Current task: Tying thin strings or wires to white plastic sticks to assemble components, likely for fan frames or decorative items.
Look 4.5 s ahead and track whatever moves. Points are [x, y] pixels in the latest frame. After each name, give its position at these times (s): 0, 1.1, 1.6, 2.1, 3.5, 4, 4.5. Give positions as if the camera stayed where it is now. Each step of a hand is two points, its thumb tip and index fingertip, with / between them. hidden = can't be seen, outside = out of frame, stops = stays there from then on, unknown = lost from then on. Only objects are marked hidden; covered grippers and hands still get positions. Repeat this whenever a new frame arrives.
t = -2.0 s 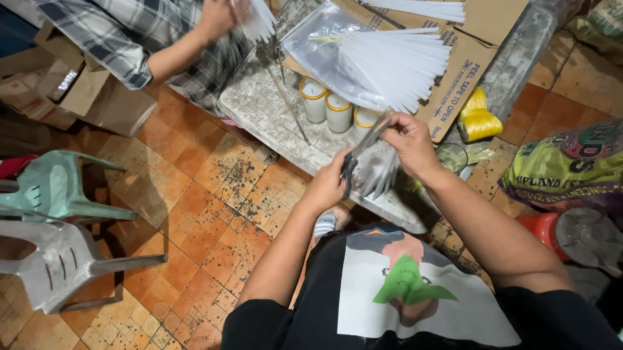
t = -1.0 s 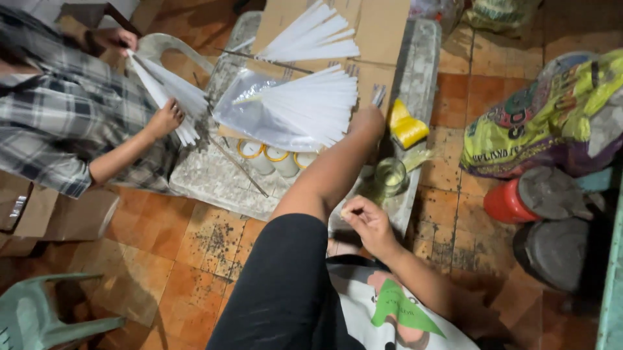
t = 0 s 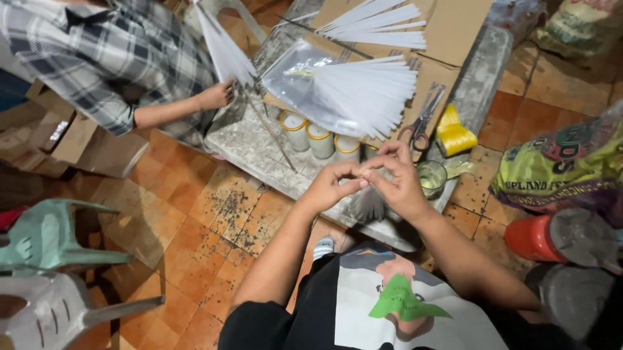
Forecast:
tied bundle of white plastic sticks: [368, 201] [392, 123] [430, 38] [372, 82] [367, 97] stops
thin yellow string: hidden hidden hidden hidden [395, 189] [383, 188] [365, 183]
left hand: [369, 184]/[365, 180] [444, 6]/outside outside [289, 49]/[286, 51] [392, 188]/[389, 190] [364, 192]/[365, 192] [344, 193]/[342, 187]
right hand: [366, 171]/[364, 166] [377, 152]/[412, 112] [474, 159]/[521, 137] [453, 198]/[480, 186] [390, 221]/[397, 190] [389, 219]/[398, 188] [384, 206]/[387, 182]

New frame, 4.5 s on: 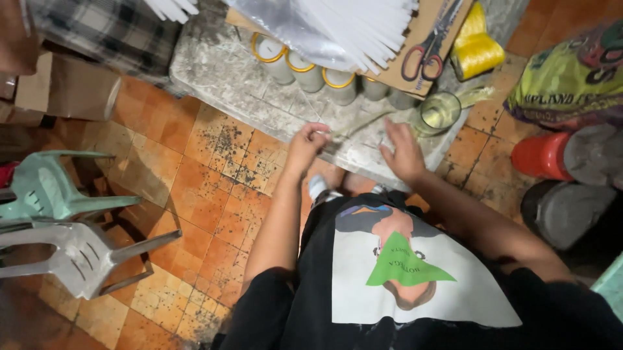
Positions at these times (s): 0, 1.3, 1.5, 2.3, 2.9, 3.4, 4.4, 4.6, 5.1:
thin yellow string: [356, 124] [256, 158] [256, 162] [248, 175] [230, 192] [255, 153] [238, 137] [236, 136] [262, 170]
single thin white stick: hidden hidden hidden [313, 124] [302, 122] [257, 120] [283, 144] [285, 143] [289, 142]
left hand: [332, 139]/[329, 131] [189, 180]/[198, 183] [242, 146]/[237, 117] [251, 174]/[249, 170] [236, 187]/[234, 185] [257, 155]/[255, 150] [250, 132]/[247, 127] [246, 126]/[245, 121] [258, 121]/[260, 118]
right hand: [378, 149]/[382, 121] [294, 144]/[303, 134] [276, 166]/[275, 162] [319, 128]/[319, 120] [318, 131]/[319, 126] [271, 155]/[272, 152] [293, 158]/[290, 145] stops

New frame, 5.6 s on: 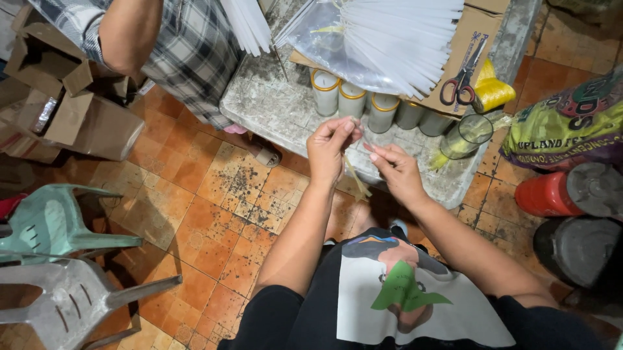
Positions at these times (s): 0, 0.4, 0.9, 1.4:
single thin white stick: [368, 142] [372, 141] [381, 161] [369, 143]
left hand: [350, 122]/[350, 119] [354, 125]/[353, 118] [330, 145]/[323, 127] [291, 198]/[289, 189]
right hand: [372, 156]/[370, 144] [380, 154]/[376, 143] [399, 170]/[387, 162] [375, 142]/[382, 146]

